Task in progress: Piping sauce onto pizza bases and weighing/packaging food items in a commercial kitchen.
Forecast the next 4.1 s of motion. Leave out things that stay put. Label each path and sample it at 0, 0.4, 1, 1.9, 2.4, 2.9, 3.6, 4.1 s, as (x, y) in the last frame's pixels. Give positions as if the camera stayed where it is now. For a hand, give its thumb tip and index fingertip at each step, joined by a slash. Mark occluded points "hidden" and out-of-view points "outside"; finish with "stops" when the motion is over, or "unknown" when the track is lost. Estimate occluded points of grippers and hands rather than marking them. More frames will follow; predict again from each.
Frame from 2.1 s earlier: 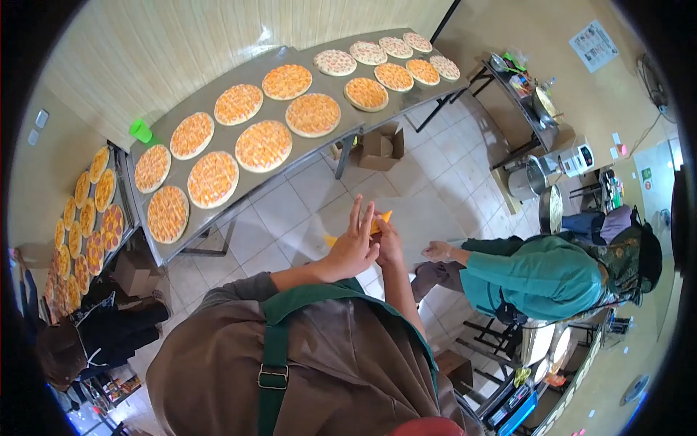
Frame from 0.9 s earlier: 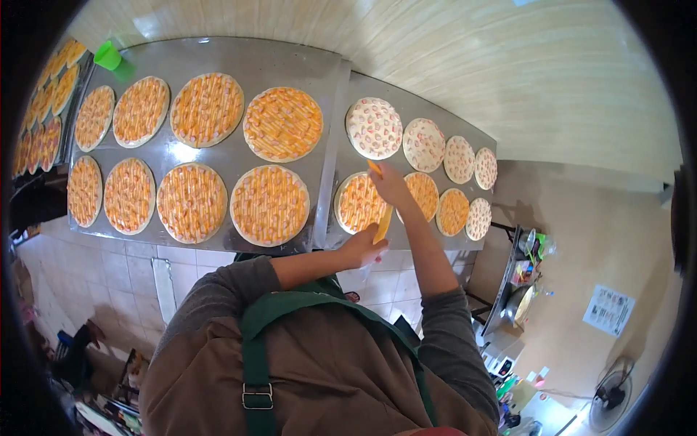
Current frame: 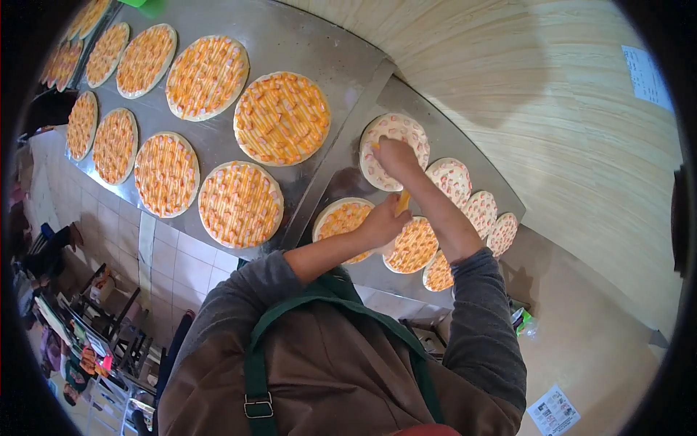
clear piping bag with orange sauce: (403, 199) (413, 197) (411, 221) (423, 205) (427, 197) (432, 188) (417, 227) (426, 214)
left hand: (408, 214)/(400, 204) (417, 208)/(412, 197) (413, 233)/(409, 226) (424, 215)/(418, 206) (429, 207)/(423, 196) (436, 200)/(428, 189) (416, 241)/(414, 230) (425, 227)/(423, 215)
right hand: (375, 150)/(384, 146) (384, 142)/(391, 145) (384, 175)/(388, 176) (395, 156)/(400, 161) (406, 150)/(407, 153) (409, 138)/(413, 144) (396, 184)/(400, 184) (411, 171)/(412, 172)

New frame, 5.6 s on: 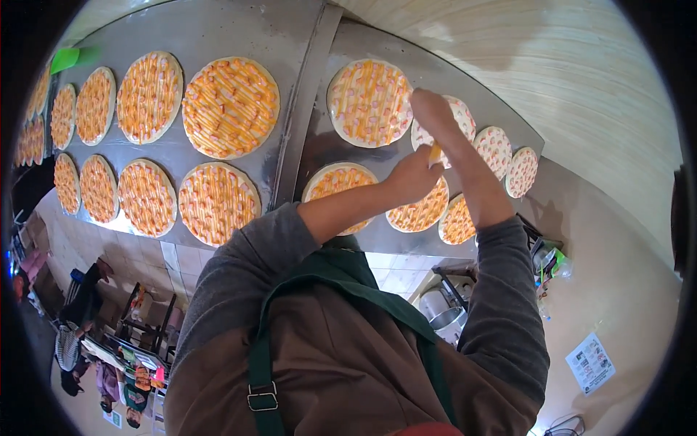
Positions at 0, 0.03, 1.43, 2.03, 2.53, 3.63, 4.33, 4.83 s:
clear piping bag with orange sauce: (436, 153) (434, 158) (428, 160) (414, 173) (405, 183) (372, 172) (347, 275) (333, 294)
left hand: (439, 168)/(428, 157) (436, 174)/(426, 162) (432, 199)/(424, 189) (419, 191)/(416, 185) (410, 199)/(408, 191) (372, 219)/(367, 198) (315, 298)/(317, 276) (335, 309)/(335, 301)
right hand: (417, 103)/(420, 105) (415, 111)/(418, 112) (388, 109)/(398, 116) (366, 126)/(374, 122) (364, 127)/(365, 125) (351, 113)/(348, 120) (378, 264)/(368, 246) (342, 301)/(324, 294)

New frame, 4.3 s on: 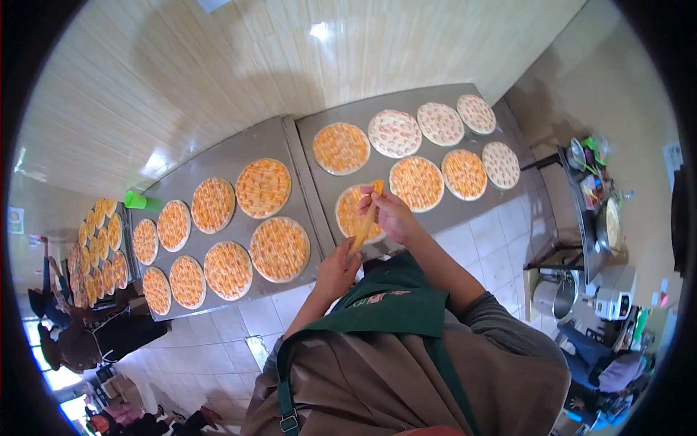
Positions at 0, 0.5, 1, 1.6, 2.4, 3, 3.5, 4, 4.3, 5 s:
clear piping bag with orange sauce: (367, 220) (368, 243) (405, 198) (433, 159) (430, 157) (432, 155) (421, 149) (411, 144) (418, 163) (452, 214)
left hand: (359, 256)/(353, 240) (382, 262)/(384, 261) (409, 215)/(414, 224) (447, 180)/(445, 195) (450, 185)/(441, 194) (450, 178)/(444, 187) (435, 165)/(433, 173) (425, 161)/(422, 168) (418, 197)/(412, 196) (457, 239)/(451, 238)
right hand: (376, 195)/(364, 190) (373, 238)/(361, 245) (402, 210)/(400, 224) (425, 148)/(428, 156) (403, 128)/(401, 137) (399, 126)/(400, 137) (383, 136)/(388, 142) (379, 130)/(385, 137) (405, 135)/(401, 141) (449, 197)/(441, 199)

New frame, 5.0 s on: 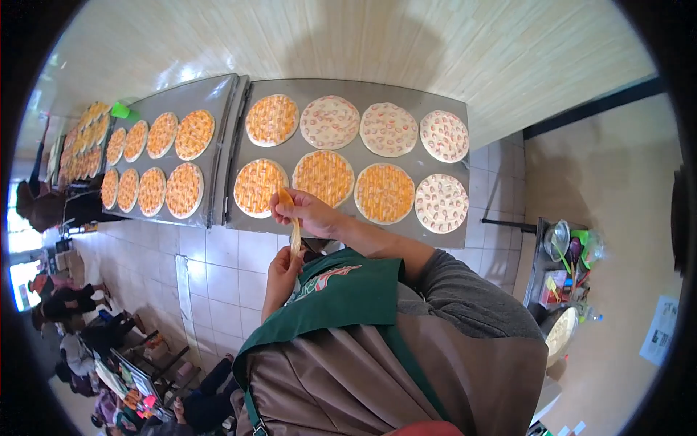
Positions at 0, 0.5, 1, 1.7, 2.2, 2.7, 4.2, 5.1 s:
clear piping bag with orange sauce: (295, 226) (270, 253) (187, 304) (129, 305) (117, 346) (122, 371) (151, 408) (153, 414)
left hand: (299, 253)/(301, 249) (275, 276)/(277, 269) (211, 320)/(216, 311) (158, 329)/(158, 324) (133, 356)/(134, 356) (131, 377)/(132, 376) (147, 405)/(151, 407) (155, 417)/(156, 415)
right hand: (279, 207)/(273, 206) (259, 241)/(249, 233) (169, 289)/(162, 281) (110, 291)/(107, 289) (110, 348)/(112, 348) (124, 377)/(126, 377) (149, 402)/(150, 403) (150, 410)/(150, 411)

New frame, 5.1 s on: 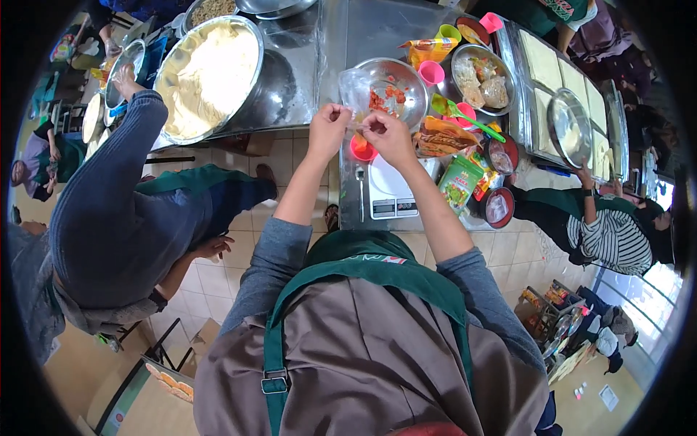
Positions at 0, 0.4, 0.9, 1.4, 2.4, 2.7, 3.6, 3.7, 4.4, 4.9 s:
clear piping bag with orange sauce: (356, 114) (360, 127) (370, 133) (439, 156) (359, 140) (368, 142) (362, 137) (361, 137) (359, 158) (398, 161)
pink plastic cup: (363, 146) (363, 146) (363, 146) (363, 146) (360, 160) (364, 157) (360, 154) (362, 151) (359, 160) (398, 163)
left hand: (350, 108)/(348, 114) (355, 131)/(353, 135) (356, 133)/(356, 137) (351, 143)/(348, 141) (365, 153)/(354, 149) (356, 156)/(352, 148) (355, 165)/(354, 134) (352, 161)/(348, 134) (351, 167)/(354, 146) (383, 174)/(380, 155)
right hand: (364, 131)/(366, 126) (367, 147)/(373, 131) (369, 151)/(370, 140) (433, 156)/(429, 152) (369, 153)/(366, 146) (384, 143)/(383, 147) (381, 146)/(386, 141) (383, 144)/(389, 142) (377, 169)/(368, 146) (406, 180)/(407, 158)

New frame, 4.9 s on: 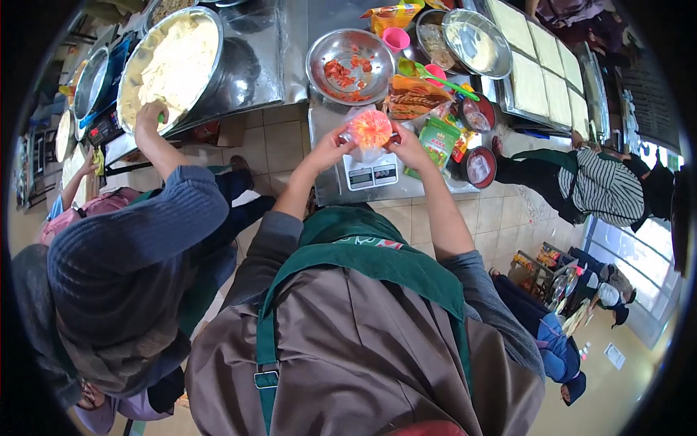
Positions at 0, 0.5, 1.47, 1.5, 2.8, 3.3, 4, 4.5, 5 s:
clear piping bag with orange sauce: (370, 128) (374, 135) (356, 126) (353, 125) (330, 126) (360, 122) (364, 129) (371, 134) (371, 134)
pink plastic cup: (370, 130) (375, 136) (353, 128) (351, 127) (328, 128) (359, 124) (363, 131) (372, 136) (372, 136)
left hand: (356, 142)/(351, 125) (348, 151)/(352, 123) (361, 146)/(343, 123) (358, 145)/(340, 122) (342, 146)/(320, 125) (361, 142)/(348, 119) (363, 147)/(350, 121) (343, 169)/(334, 139) (310, 177)/(309, 167)
right hand: (380, 146)/(378, 124) (393, 154)/(400, 134) (379, 175)/(399, 153) (380, 174)/(400, 153) (390, 158)/(403, 149) (388, 173)/(400, 159) (367, 196)/(369, 170) (399, 206)/(409, 187) (384, 207)/(387, 192)

